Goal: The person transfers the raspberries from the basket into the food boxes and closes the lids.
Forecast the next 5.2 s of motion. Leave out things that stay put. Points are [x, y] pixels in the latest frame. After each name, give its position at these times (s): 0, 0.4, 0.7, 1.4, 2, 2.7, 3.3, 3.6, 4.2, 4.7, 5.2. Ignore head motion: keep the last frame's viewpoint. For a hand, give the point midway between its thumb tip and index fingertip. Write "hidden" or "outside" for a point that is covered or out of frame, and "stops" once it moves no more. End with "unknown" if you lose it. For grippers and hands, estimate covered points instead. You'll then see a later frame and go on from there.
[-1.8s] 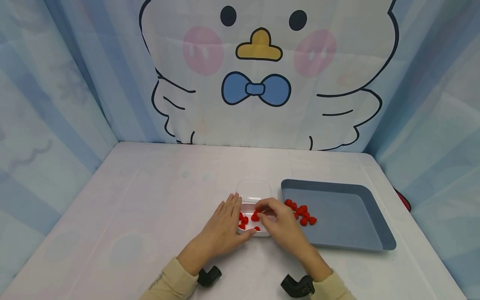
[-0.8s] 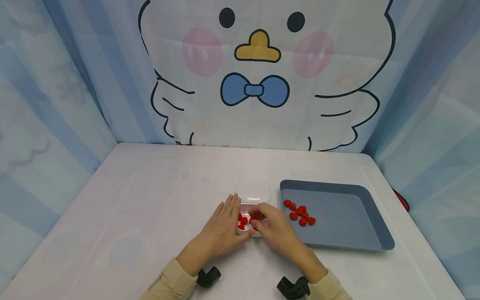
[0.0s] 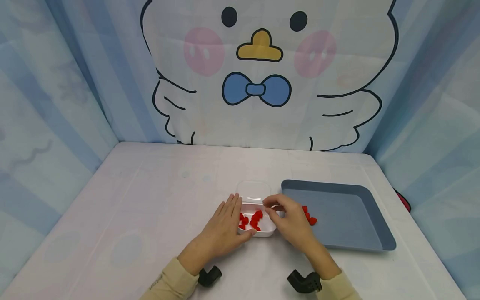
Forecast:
right hand: [265, 206] [282, 197] [291, 194] [304, 193] [306, 195] [306, 198] [303, 203] [303, 204] [304, 204] [305, 203] [305, 200]

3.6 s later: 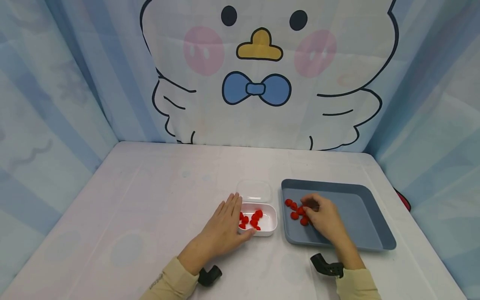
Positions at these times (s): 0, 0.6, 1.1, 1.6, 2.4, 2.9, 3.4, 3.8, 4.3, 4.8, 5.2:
red raspberry: [305, 207] [305, 207] [305, 206] [304, 204] [302, 199] [295, 198] [287, 200] [281, 201] [273, 205] [269, 206] [263, 210]
right hand: [303, 204] [304, 204] [305, 202] [305, 200] [303, 195] [297, 196] [288, 198] [282, 200] [274, 203] [268, 206] [260, 211]

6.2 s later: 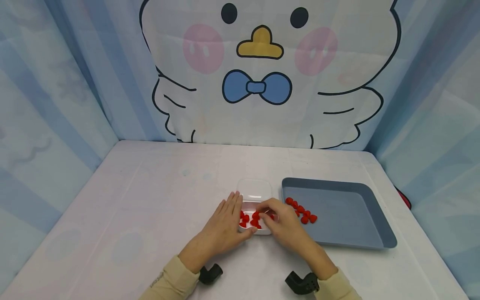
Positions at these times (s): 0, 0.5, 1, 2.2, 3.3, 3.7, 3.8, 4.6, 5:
right hand: [259, 212] [271, 203] [287, 195] [306, 194] [312, 205] [312, 209] [312, 210] [312, 212] [309, 213]

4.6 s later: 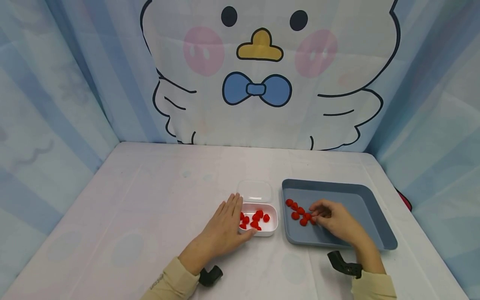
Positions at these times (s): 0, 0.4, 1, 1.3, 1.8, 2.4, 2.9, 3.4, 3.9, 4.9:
red raspberry: [313, 220] [313, 219] [315, 214] [315, 210] [311, 207] [305, 204] [297, 203] [284, 205] [271, 210] [263, 226]
right hand: [312, 214] [309, 215] [313, 209] [313, 204] [311, 201] [306, 200] [297, 200] [285, 203] [272, 206] [262, 212]

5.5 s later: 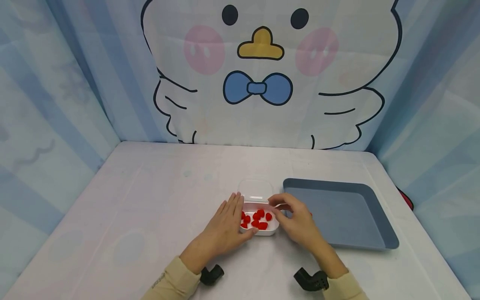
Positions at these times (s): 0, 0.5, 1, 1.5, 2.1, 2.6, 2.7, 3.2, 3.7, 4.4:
right hand: [271, 205] [285, 198] [298, 193] [304, 192] [308, 198] [308, 206] [307, 206] [307, 208] [307, 208] [305, 202]

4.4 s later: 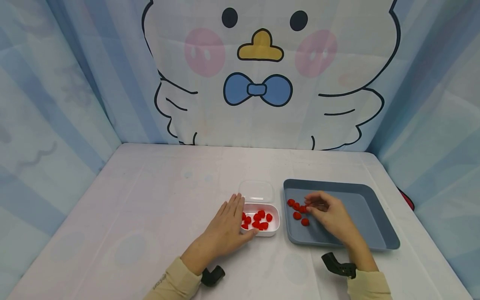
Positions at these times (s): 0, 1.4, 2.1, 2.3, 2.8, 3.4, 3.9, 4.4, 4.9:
red raspberry: [307, 208] [274, 210] [267, 212] stops
right hand: [305, 202] [274, 206] [270, 207] [274, 205] [287, 198] [300, 195] [304, 199] [305, 211] [303, 217]

